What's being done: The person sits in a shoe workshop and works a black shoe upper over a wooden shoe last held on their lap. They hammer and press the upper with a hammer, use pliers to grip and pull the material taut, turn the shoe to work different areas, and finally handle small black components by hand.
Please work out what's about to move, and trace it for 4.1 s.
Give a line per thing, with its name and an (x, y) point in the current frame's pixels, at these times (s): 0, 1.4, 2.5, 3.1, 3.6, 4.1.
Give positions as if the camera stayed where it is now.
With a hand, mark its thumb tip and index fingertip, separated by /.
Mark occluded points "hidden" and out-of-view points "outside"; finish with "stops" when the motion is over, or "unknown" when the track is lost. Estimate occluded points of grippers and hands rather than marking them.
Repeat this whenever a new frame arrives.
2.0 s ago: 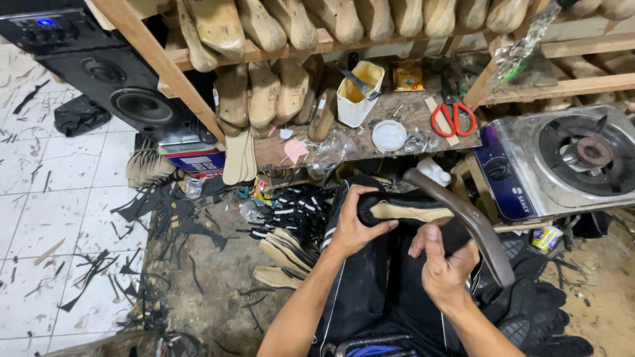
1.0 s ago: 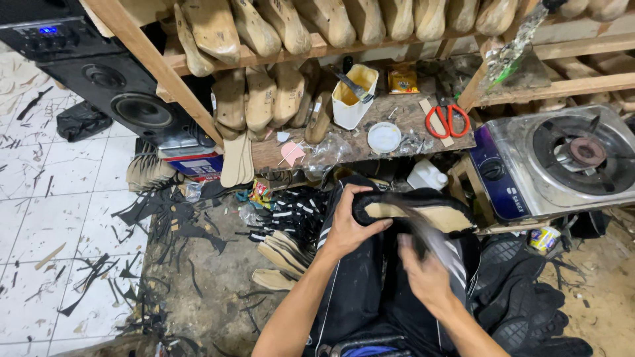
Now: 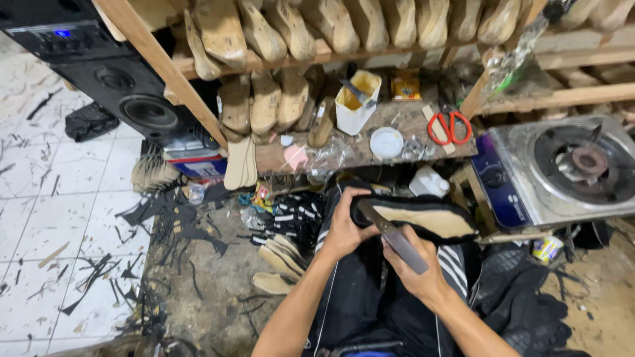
cobbler's hammer with curved metal head and black handle: (395, 239) (439, 265) (417, 225) (533, 252) (561, 310) (528, 239)
wooden shoe last with black upper: (415, 218) (420, 222) (402, 213) (391, 215) (394, 223) (389, 231)
left hand: (384, 227)/(368, 193) (395, 231)/(378, 197) (390, 238)/(375, 187) (392, 253)/(398, 206) (407, 260)/(395, 195) (404, 275)/(382, 208)
right hand: (386, 246)/(391, 239) (406, 248)/(412, 248) (408, 244)/(410, 226) (497, 271)/(498, 272) (492, 310)/(492, 287) (480, 260)/(478, 256)

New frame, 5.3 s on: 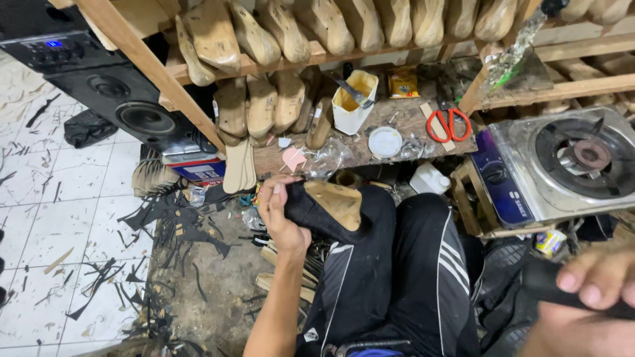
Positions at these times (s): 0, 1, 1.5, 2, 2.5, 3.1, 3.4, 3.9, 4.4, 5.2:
cobbler's hammer with curved metal head and black handle: (575, 288) outside stops
wooden shoe last with black upper: (327, 209) (353, 255) (395, 236) (372, 173) (370, 162) (398, 233) (374, 248) (400, 260) (393, 252) (395, 264)
metal pincer pliers: (365, 348) (365, 348) (365, 348) (346, 349) (367, 321) hidden hidden hidden hidden hidden
left hand: (287, 187)/(295, 179) (335, 268)/(353, 252) (382, 191)/(385, 172) (375, 155)/(370, 139) (369, 136)/(370, 135) (377, 241)/(373, 220) (356, 264)/(355, 235) (410, 288)/(392, 231) (345, 197)/(341, 169) (320, 247)/(322, 244)
right hand: (577, 265)/(558, 251) (434, 325)/(436, 298) (417, 282)/(387, 288) (355, 351)/(361, 338) (366, 341)/(361, 329) (432, 192)/(426, 193) (404, 255)/(407, 239) (426, 282)/(465, 250) (383, 296)/(409, 251) (434, 239)/(430, 230)

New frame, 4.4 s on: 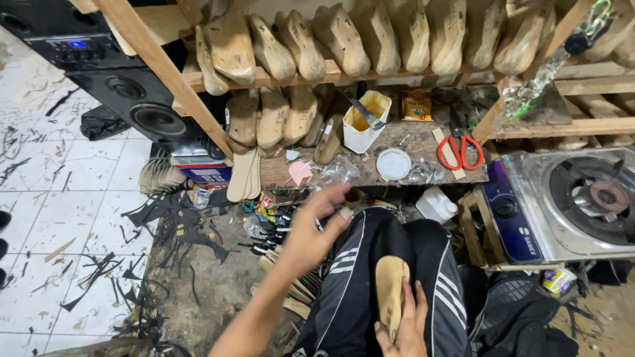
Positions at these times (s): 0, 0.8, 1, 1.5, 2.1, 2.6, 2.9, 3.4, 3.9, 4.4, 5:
wooden shoe last with black upper: (393, 278) (394, 292) (394, 292) (394, 292) (394, 292) (392, 295) (373, 314) (367, 324) stops
black ruffled strap with buckle: hidden hidden hidden hidden (391, 256) (426, 244) (416, 250) (402, 255) (397, 245) (391, 250) (390, 245)
left hand: (348, 218)/(347, 190) (319, 262)/(322, 259) (312, 234)/(310, 228) (294, 226)/(293, 225) (339, 238)/(338, 222) (401, 310)/(378, 259) (380, 351)/(353, 291) (378, 251)/(385, 241) (367, 238)/(373, 244) (355, 236)/(368, 251) (354, 230)/(373, 241)
right hand: (379, 322)/(410, 277) (437, 268)/(434, 259) (438, 275)/(435, 267) (442, 281)/(438, 272) (389, 271)/(385, 257) (440, 266)/(439, 257) (435, 270)/(432, 259) (426, 268)/(423, 253) (463, 267)/(425, 247) (428, 258)/(422, 260) (431, 252)/(424, 253)

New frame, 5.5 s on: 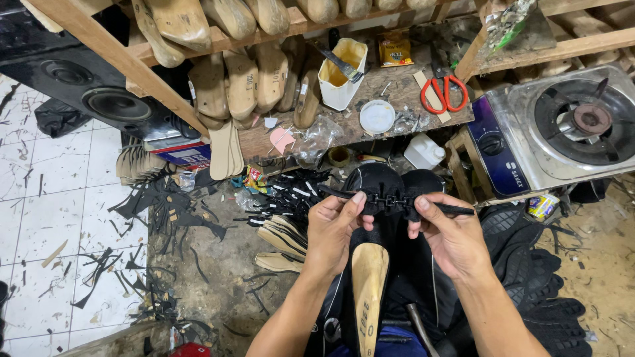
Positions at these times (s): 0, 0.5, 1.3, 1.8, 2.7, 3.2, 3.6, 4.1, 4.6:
black ruffled strap with buckle: (389, 200) (390, 199) (374, 205) (371, 210) (370, 210) (375, 188) (371, 204) (382, 201) (416, 199)
left hand: (358, 198)/(361, 201) (363, 192)/(367, 187) (407, 191)/(400, 195) (404, 204)/(396, 207) (403, 201)/(398, 204) (367, 156)/(372, 156) (347, 191)/(350, 181) (354, 198)/(355, 192) (370, 222)/(377, 213)
right hand: (423, 202)/(417, 203) (418, 205)/(415, 203) (355, 219)/(346, 219) (347, 221)/(345, 213) (348, 224)/(344, 219) (386, 218)/(379, 210) (398, 218)/(397, 213) (408, 205)/(401, 203) (421, 197)/(418, 194)

